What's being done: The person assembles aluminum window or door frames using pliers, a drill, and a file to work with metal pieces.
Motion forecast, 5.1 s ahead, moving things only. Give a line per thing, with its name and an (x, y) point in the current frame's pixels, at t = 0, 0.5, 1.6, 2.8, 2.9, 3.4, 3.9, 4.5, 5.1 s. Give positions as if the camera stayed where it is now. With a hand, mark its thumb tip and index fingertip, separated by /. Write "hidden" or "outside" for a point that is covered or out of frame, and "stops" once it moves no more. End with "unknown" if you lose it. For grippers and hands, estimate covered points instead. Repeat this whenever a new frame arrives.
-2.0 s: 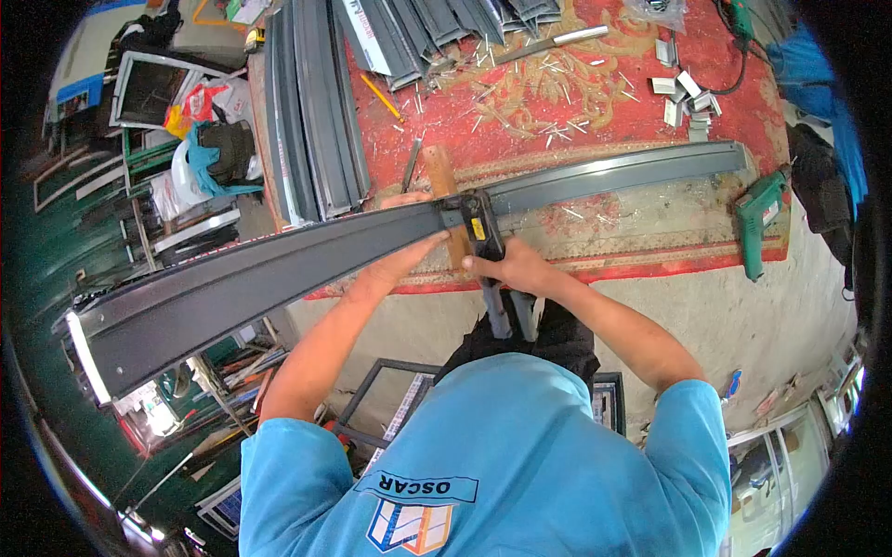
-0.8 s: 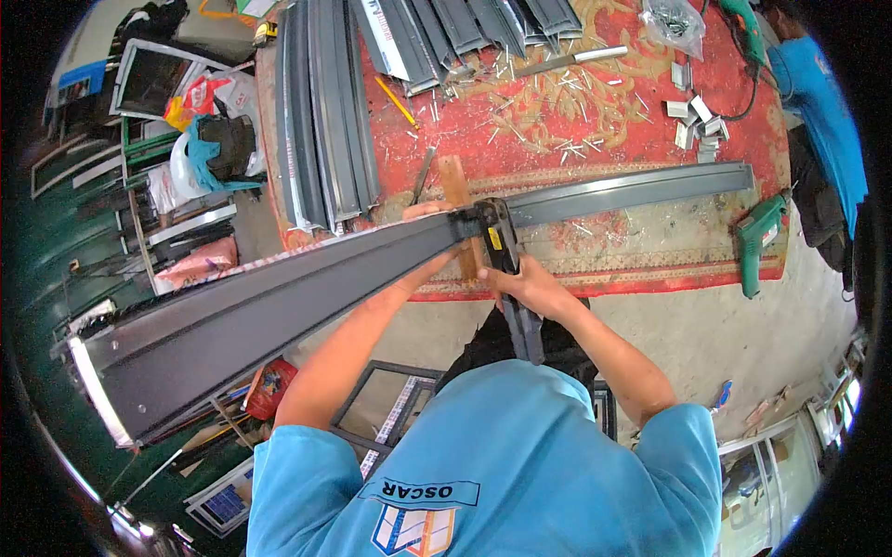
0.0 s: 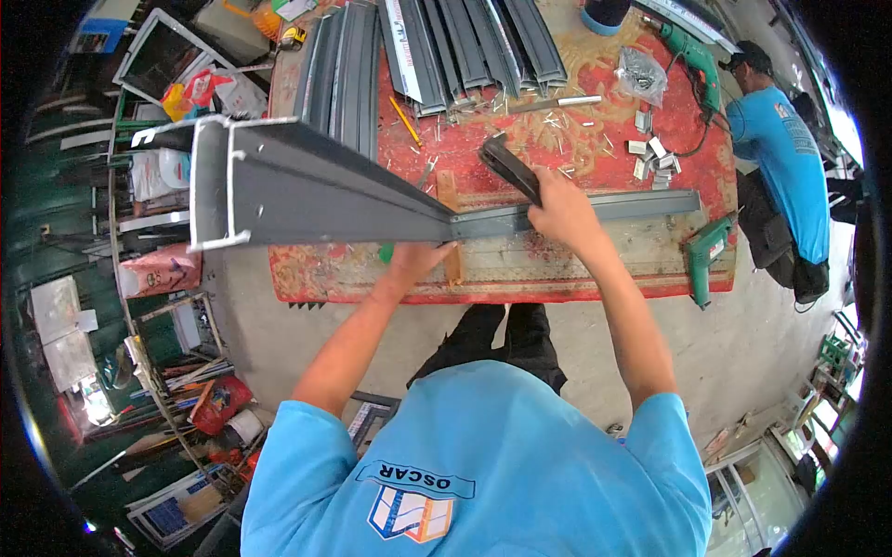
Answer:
L-shaped gray aluminum frame section: (453, 227) (450, 231) (455, 228) (457, 225) (451, 226) (457, 243) (601, 183) (650, 142) (694, 151)
small wooden block: (449, 206) (449, 206) (449, 206) (449, 206) (449, 206) (449, 206) (449, 206) (449, 206) (457, 240)
left hand: (457, 244)/(447, 225) (452, 245)/(435, 211) (431, 222)/(435, 217) (421, 226)/(419, 216) (411, 228)/(410, 216) (417, 222)/(423, 201) (503, 288)/(509, 263) (489, 345)/(480, 287) (466, 292)/(443, 256)
right hand: (536, 204)/(538, 177) (515, 195)/(514, 163) (528, 236)/(527, 197) (547, 239)/(535, 206) (543, 241)/(528, 204) (546, 304)/(534, 257) (586, 276)/(615, 252) (607, 176)/(635, 187) (647, 150)/(652, 173)

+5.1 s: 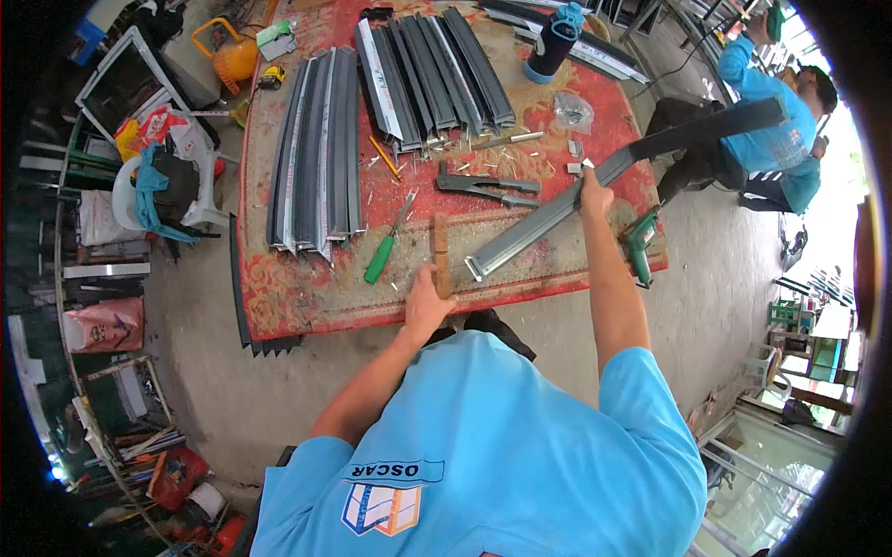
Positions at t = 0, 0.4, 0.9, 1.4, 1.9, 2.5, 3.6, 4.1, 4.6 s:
L-shaped gray aluminum frame section: (620, 160) (611, 189) (608, 213) (606, 204) (608, 203) (607, 203) (616, 192) (631, 181) (620, 195)
short gray aluminum profile: (481, 64) (481, 64) (481, 64) (481, 64) (481, 64) (481, 64) (484, 57) (480, 67) (498, 74)
small wooden block: (440, 255) (443, 279) (446, 269) stops
left hand: (455, 297)/(431, 268) (444, 261)/(415, 216) (439, 258)/(441, 224) (434, 263)/(434, 230) (436, 258)/(439, 225) (445, 249)/(441, 220) (450, 247)/(442, 216) (449, 235)/(440, 205) (452, 244)/(446, 213)
right hand: (584, 166)/(589, 185) (571, 179)/(577, 205) (571, 199)/(573, 227) (565, 206)/(561, 223) (566, 205)/(583, 220) (567, 203)/(574, 215) (506, 106)/(516, 108) (497, 107)/(501, 108) (519, 116)/(520, 123)

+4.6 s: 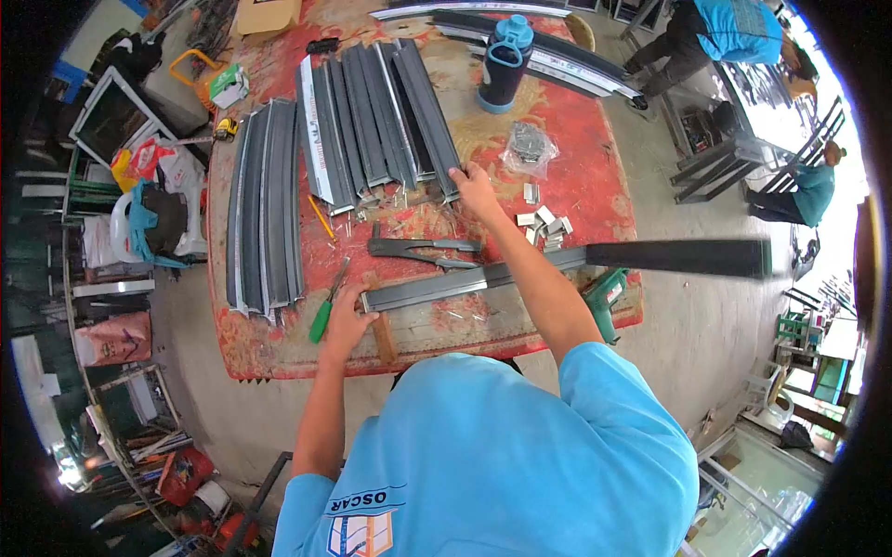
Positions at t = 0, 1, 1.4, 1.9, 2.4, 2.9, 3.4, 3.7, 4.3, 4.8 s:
short gray aluminum profile: (429, 118) (448, 203) (452, 223) (446, 224) (439, 224) (433, 226) (430, 229) (432, 227) (432, 229) (403, 241)
left hand: (376, 317)/(368, 288) (374, 320)/(366, 292) (366, 319)/(358, 292) (364, 320)/(357, 291) (364, 318)/(357, 289) (363, 320)/(357, 289) (364, 320)/(358, 289) (364, 321)/(358, 290) (356, 322)/(346, 283) (380, 315)/(371, 289)
right hand: (452, 169)/(457, 175) (503, 289)/(496, 282) (505, 313)/(498, 304) unknown

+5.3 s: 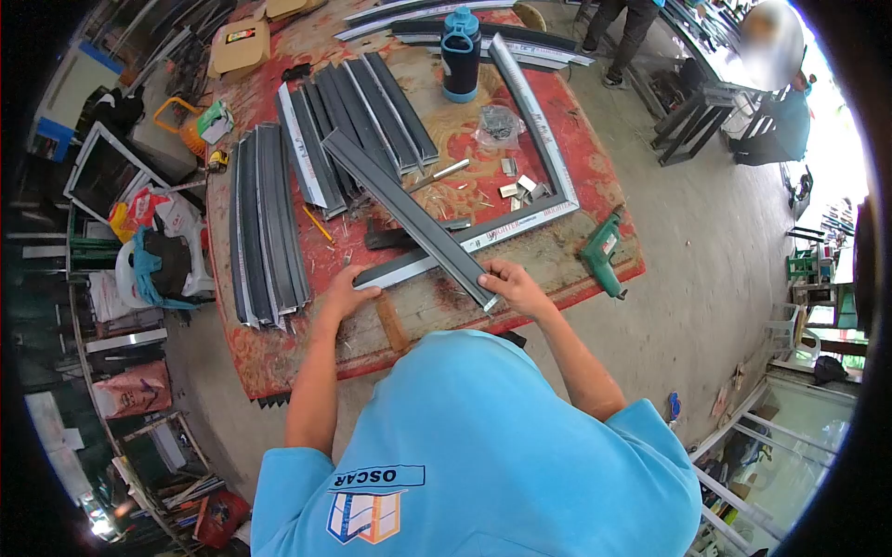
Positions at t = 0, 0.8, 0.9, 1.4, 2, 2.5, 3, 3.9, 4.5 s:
short gray aluminum profile: (410, 219) (313, 248) (294, 269) (277, 375) (287, 421) (305, 456) (263, 432) (240, 436) (239, 435)
flat metal file with silver handle: (438, 175) (438, 175) (438, 175) (438, 175) (438, 175) (438, 175) (375, 265) (305, 473) (299, 464)
left hand: (376, 291)/(368, 269) (327, 251)/(347, 242) (301, 268)/(319, 257) (265, 369)/(274, 362) (268, 418)/(279, 407) (287, 452)/(299, 445) (242, 434)/(251, 417) (227, 439)/(233, 419) (228, 438)/(231, 417)
right hand: (481, 279)/(474, 274) (387, 296)/(379, 287) (375, 310)/(366, 302) (413, 243)/(402, 238) (323, 350)/(325, 347) (441, 171)/(445, 172) (407, 269)/(388, 249) (338, 461)/(330, 442) (329, 453)/(324, 436)

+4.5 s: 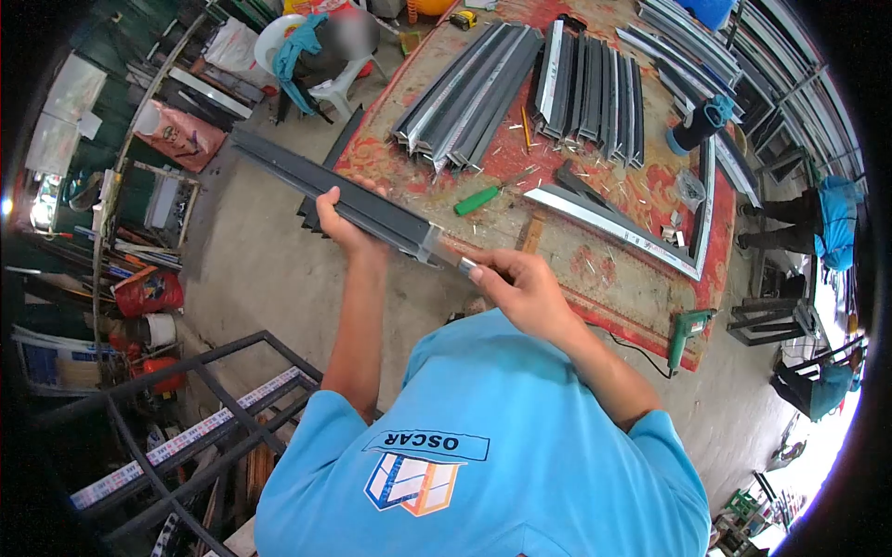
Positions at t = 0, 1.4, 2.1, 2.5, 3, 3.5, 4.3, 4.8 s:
short gray aluminum profile: (346, 199) (330, 215) (312, 213) (317, 220) (317, 223) (324, 215) (325, 220) (335, 221)
flat metal file with silver handle: (457, 260) (441, 267) (490, 259) (417, 268) (430, 284) (425, 271) (415, 287) (417, 280)
left hand: (333, 190)/(356, 177) (312, 203)/(337, 192) (290, 202)/(310, 190) (294, 205)/(314, 194) (293, 205)/(320, 196) (302, 197)/(333, 188) (304, 204)/(334, 193) (316, 204)/(344, 194)
right hand: (478, 281)/(473, 264) (464, 285)/(456, 266) (518, 290)/(509, 258) (465, 307)/(443, 268) (456, 298)/(439, 278) (457, 297)/(443, 270) (442, 309)/(429, 279) (442, 308)/(429, 278)

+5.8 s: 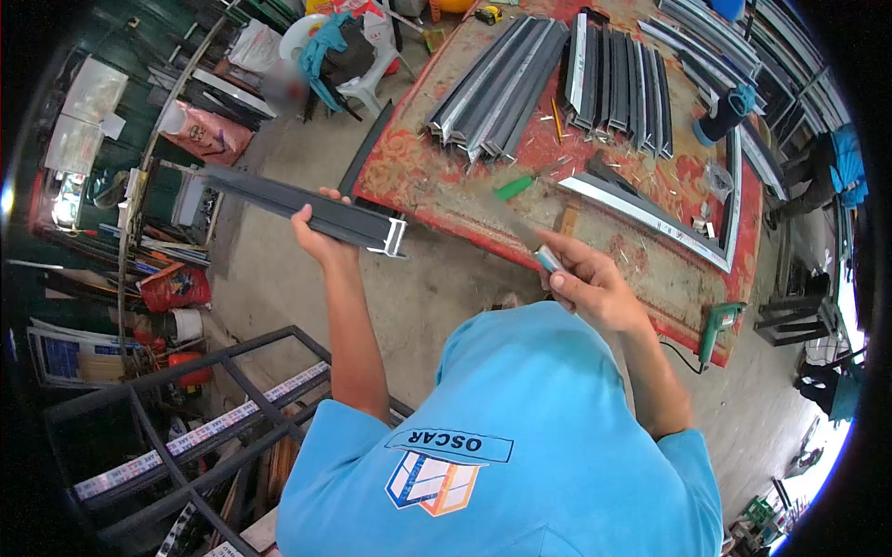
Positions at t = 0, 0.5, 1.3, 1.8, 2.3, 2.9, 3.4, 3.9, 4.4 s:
short gray aluminum profile: (314, 213) (471, 172) (388, 193) (431, 179) (417, 136) (428, 125) (454, 129) stops
flat metal file with silver handle: (534, 244) (478, 255) (485, 218) (497, 209) (596, 256) (592, 248) (587, 253) (608, 238) (625, 236)
left hand: (304, 208)/(319, 191) (412, 235)/(396, 200) (421, 220)/(460, 179) (451, 186)/(477, 174) (366, 101)/(404, 96) (378, 87)/(427, 76) (431, 96)/(471, 93) (442, 93)/(482, 94) (432, 94)/(475, 93)
right hand: (553, 279)/(535, 249) (525, 275)/(495, 215) (502, 259)/(501, 233) (518, 252)/(521, 221) (609, 300)/(611, 264) (609, 289)/(613, 253) (586, 285)/(589, 258) (605, 266)/(608, 242) (626, 265)/(627, 250)

